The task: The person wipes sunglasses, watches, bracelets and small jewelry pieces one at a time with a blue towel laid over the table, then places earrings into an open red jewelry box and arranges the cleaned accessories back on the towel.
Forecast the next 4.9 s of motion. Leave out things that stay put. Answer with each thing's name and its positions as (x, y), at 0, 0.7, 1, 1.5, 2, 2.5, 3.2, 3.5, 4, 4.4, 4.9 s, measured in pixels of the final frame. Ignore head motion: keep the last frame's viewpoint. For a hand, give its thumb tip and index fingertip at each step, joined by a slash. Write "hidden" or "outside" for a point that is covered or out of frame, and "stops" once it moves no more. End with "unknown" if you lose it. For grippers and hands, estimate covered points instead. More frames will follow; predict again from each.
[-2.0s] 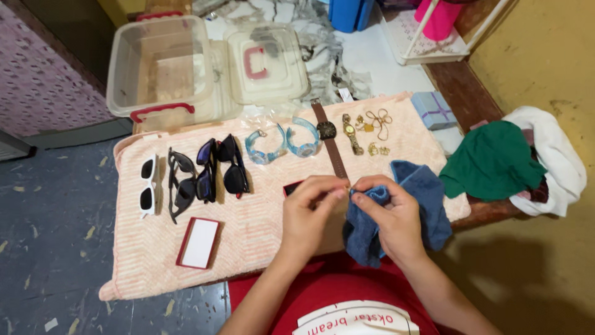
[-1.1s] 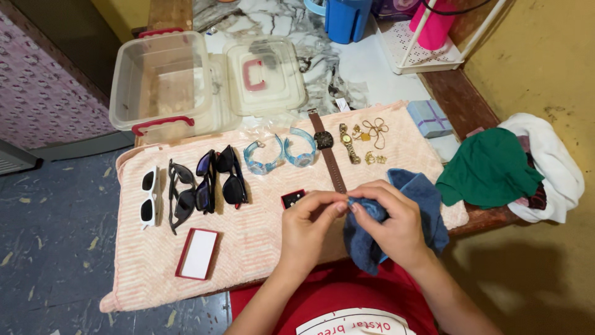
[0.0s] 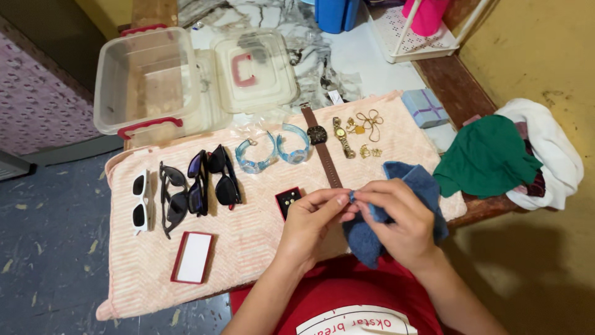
blue towel: (392, 212) (390, 209) (382, 210) (382, 206) (386, 203) (386, 201) stops
small gold earring: (351, 196) (357, 190) (357, 185) (377, 178) (377, 177) (374, 176) (368, 176) (369, 182) (372, 179) (372, 182) (371, 177)
left hand: (342, 198)/(350, 193) (350, 196)/(354, 188) (350, 186)/(355, 179) (370, 186)/(372, 176) (373, 186)/(375, 175) (368, 184)/(371, 174) stops
right hand: (362, 203)/(364, 193) (365, 202)/(366, 192) (377, 194)/(379, 186) (382, 181)/(387, 172) (383, 176)/(390, 172) (382, 180)/(386, 172) (383, 180)/(389, 174) (383, 178)/(389, 171) (381, 181)/(382, 171) stops

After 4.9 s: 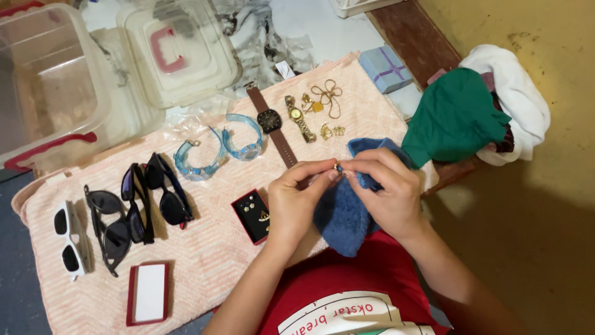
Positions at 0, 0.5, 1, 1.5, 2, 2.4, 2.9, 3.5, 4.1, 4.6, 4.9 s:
small gold earring: (337, 167) (341, 170) (343, 168) (346, 164) (346, 169) (341, 173) (342, 178) (346, 176) (343, 184) (339, 176) (337, 177)
left hand: (333, 176)/(333, 164) (335, 176)/(336, 166) (339, 177)/(339, 165) (341, 173)/(341, 162) (341, 176)/(341, 166) (338, 176)/(346, 164) (341, 188)/(344, 169) (338, 183)/(339, 173) (339, 192)/(340, 178) (338, 185)/(337, 170) (337, 187)/(336, 172)
right hand: (349, 170)/(348, 161) (347, 168)/(349, 158) (356, 167)/(358, 159) (356, 168)/(360, 159) (358, 169)/(362, 162) (348, 183)/(350, 174) (361, 177)/(364, 168) (353, 181)/(358, 174) (353, 184)/(355, 175) (350, 183)/(351, 175) (346, 185)/(348, 176)

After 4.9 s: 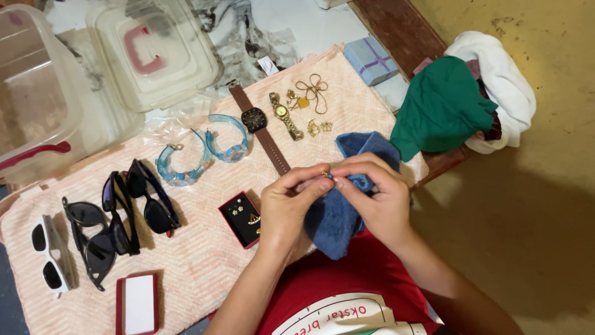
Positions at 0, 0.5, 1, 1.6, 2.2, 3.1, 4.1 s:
small gold earring: (327, 174) (330, 178) (293, 186) (243, 217) (247, 213) hidden hidden
left hand: (327, 183)/(325, 168) (331, 191)/(330, 173) (298, 198)/(295, 183) (248, 225)/(237, 212) (243, 217)/(234, 208) (300, 126)/(299, 123) (318, 121)/(311, 118)

